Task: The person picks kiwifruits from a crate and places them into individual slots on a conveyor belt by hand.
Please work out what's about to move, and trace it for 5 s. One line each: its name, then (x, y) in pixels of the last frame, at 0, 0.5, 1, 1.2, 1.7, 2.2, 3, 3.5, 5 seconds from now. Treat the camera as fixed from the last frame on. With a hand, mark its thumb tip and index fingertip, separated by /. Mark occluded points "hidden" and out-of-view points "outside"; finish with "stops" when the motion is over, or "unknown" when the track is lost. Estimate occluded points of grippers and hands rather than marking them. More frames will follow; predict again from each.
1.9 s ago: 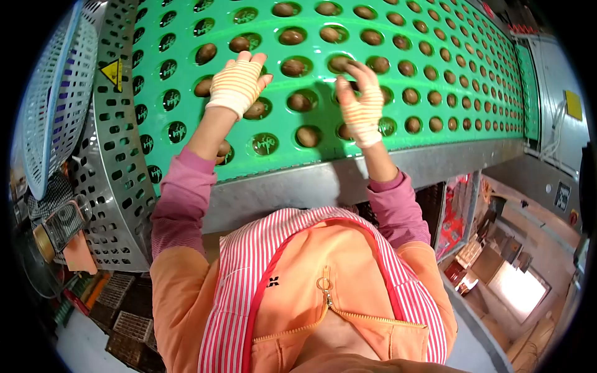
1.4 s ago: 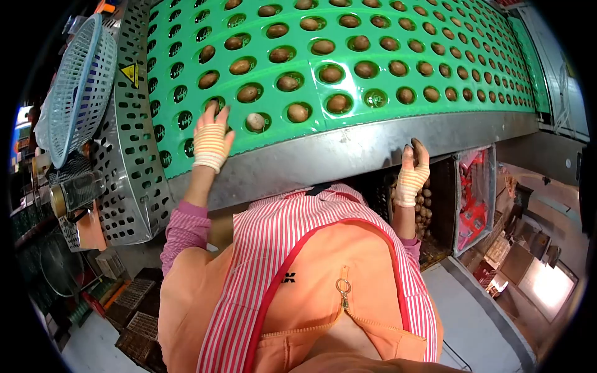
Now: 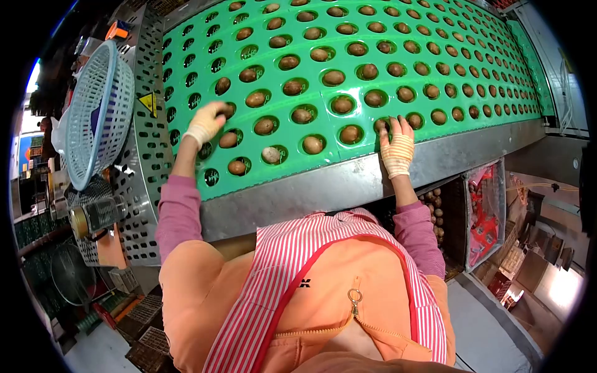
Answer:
small handful of brown kiwifruits: hidden hidden hidden hidden (415, 222) (410, 215) (439, 229) (218, 172) (228, 102)
small handful of brown kiwifruits: hidden hidden hidden hidden (417, 246) (410, 241) (407, 247) hidden (322, 128)
left hand: (222, 120)/(227, 108) (262, 88)/(248, 67) (331, 111)/(318, 80) (417, 190)/(426, 166) (399, 239)/(418, 227) (400, 229)/(405, 223) (449, 236)/(448, 228) (222, 165)/(216, 158) (230, 106)/(230, 92)
right hand: (384, 130)/(392, 119) (387, 131)/(396, 119) (390, 166)/(402, 154) (419, 209)/(428, 201) (404, 249)/(416, 239) (402, 242)/(408, 235) (401, 251)/(405, 239) (423, 240)/(425, 232) (303, 121)/(301, 102)

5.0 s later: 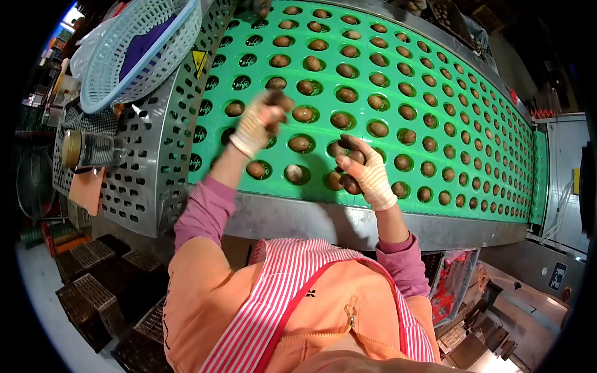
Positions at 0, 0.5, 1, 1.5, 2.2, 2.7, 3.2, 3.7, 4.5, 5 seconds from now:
small handful of brown kiwifruits: (352, 170) (365, 176) (364, 171) (367, 196) hidden hidden hidden hidden hidden hidden
left hand: (279, 109)/(282, 94) (256, 63)/(256, 48) (361, 182)/(366, 157) (223, 115)/(225, 95) (221, 130)/(223, 119) (361, 181)/(380, 167) (382, 221)/(400, 212) (370, 226)/(388, 215) (369, 269)/(392, 267) (365, 275)/(390, 270)
right hand: (341, 158)/(343, 137) (363, 160)/(361, 151) (376, 161)/(373, 151) (379, 192)/(375, 178) (385, 230)/(371, 210) (384, 260)/(386, 254) (360, 315)/(375, 316) (362, 306)/(371, 307) (369, 306)/(368, 311) (375, 308)/(367, 305)

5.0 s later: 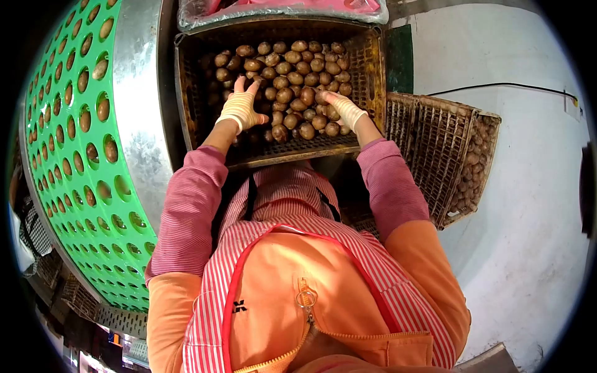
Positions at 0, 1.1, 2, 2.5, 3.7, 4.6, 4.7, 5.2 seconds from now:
large handful of brown kiwifruits: (306, 112) (296, 116) (273, 63) (111, 169) (106, 255) hidden hidden hidden
left hand: (264, 120)/(257, 81) (286, 137)/(274, 93) (282, 79)/(259, 36) (114, 182)/(91, 163) (96, 248)/(93, 245) (142, 167)/(117, 156) (127, 191)/(102, 195) (132, 247)/(121, 251)
right hand: (319, 92)/(325, 92) (300, 91)/(295, 103) (273, 30)/(252, 53) (94, 145)/(107, 161) (88, 177)/(81, 187) (145, 140)/(133, 130) stops

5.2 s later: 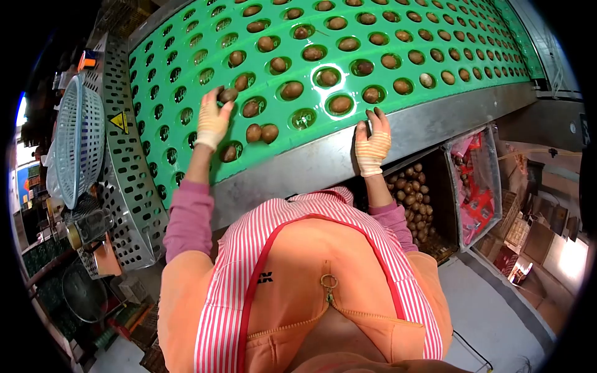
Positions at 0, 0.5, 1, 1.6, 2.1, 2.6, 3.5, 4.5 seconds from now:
brown kiwifruit: (228, 95) (223, 122) (223, 122) (223, 122) (223, 122) hidden hidden hidden
left hand: (231, 103)/(221, 86) (290, 127)/(296, 105) (259, 143)/(250, 124) (239, 75)/(228, 71) (240, 64)/(243, 53) (263, 47)/(264, 41) (317, 28)/(299, 22) (282, 134)/(274, 125)

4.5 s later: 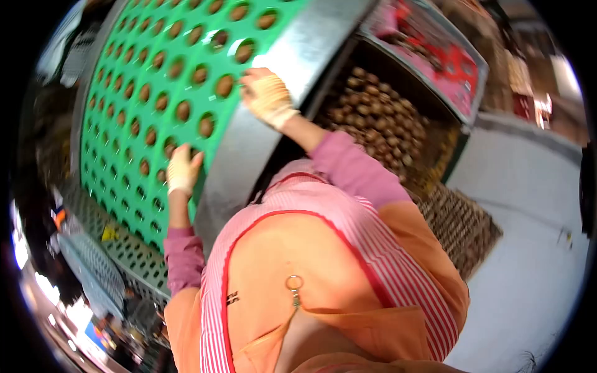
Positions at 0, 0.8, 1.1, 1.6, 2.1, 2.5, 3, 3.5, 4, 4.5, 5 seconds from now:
handful of brown kiwifruits: hidden (373, 138) (373, 138) (373, 138) (377, 142) (373, 144) (375, 140) (347, 86) (147, 225) (132, 219) (124, 192)
left hand: (201, 154)/(191, 152) (341, 128)/(342, 110) (344, 129)/(348, 111) (359, 138)/(355, 116) (369, 148)/(360, 130) (369, 152)/(364, 130) (375, 154)/(374, 121) (352, 115)/(332, 55) (156, 231)/(134, 219) (132, 237)/(134, 226) (124, 205)/(122, 204)
right hand: (246, 93)/(243, 86) (393, 141)/(405, 123) (386, 142)/(395, 125) (383, 136)/(388, 124) (381, 134)/(379, 132) (376, 130)/(372, 131) (375, 127)/(364, 132) (344, 62)/(327, 58) (135, 223)/(140, 207) (125, 207)/(125, 195) (120, 188)/(119, 179)

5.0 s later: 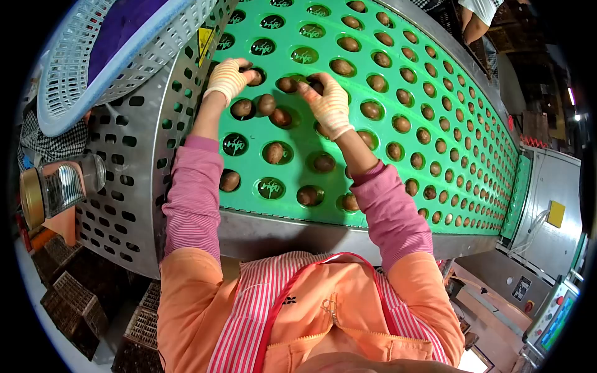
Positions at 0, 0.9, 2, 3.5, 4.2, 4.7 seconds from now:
left hand: (252, 72)/(245, 61) (265, 108)/(255, 87) (292, 74)/(310, 57) (257, 184)/(258, 170) (392, 263)/(407, 254) (402, 284)/(411, 279)
right hand: (301, 87)/(310, 80) (335, 212)/(340, 199) (376, 238)/(382, 234) (387, 270)/(394, 267) (363, 296)/(372, 296) (373, 289)/(369, 289)

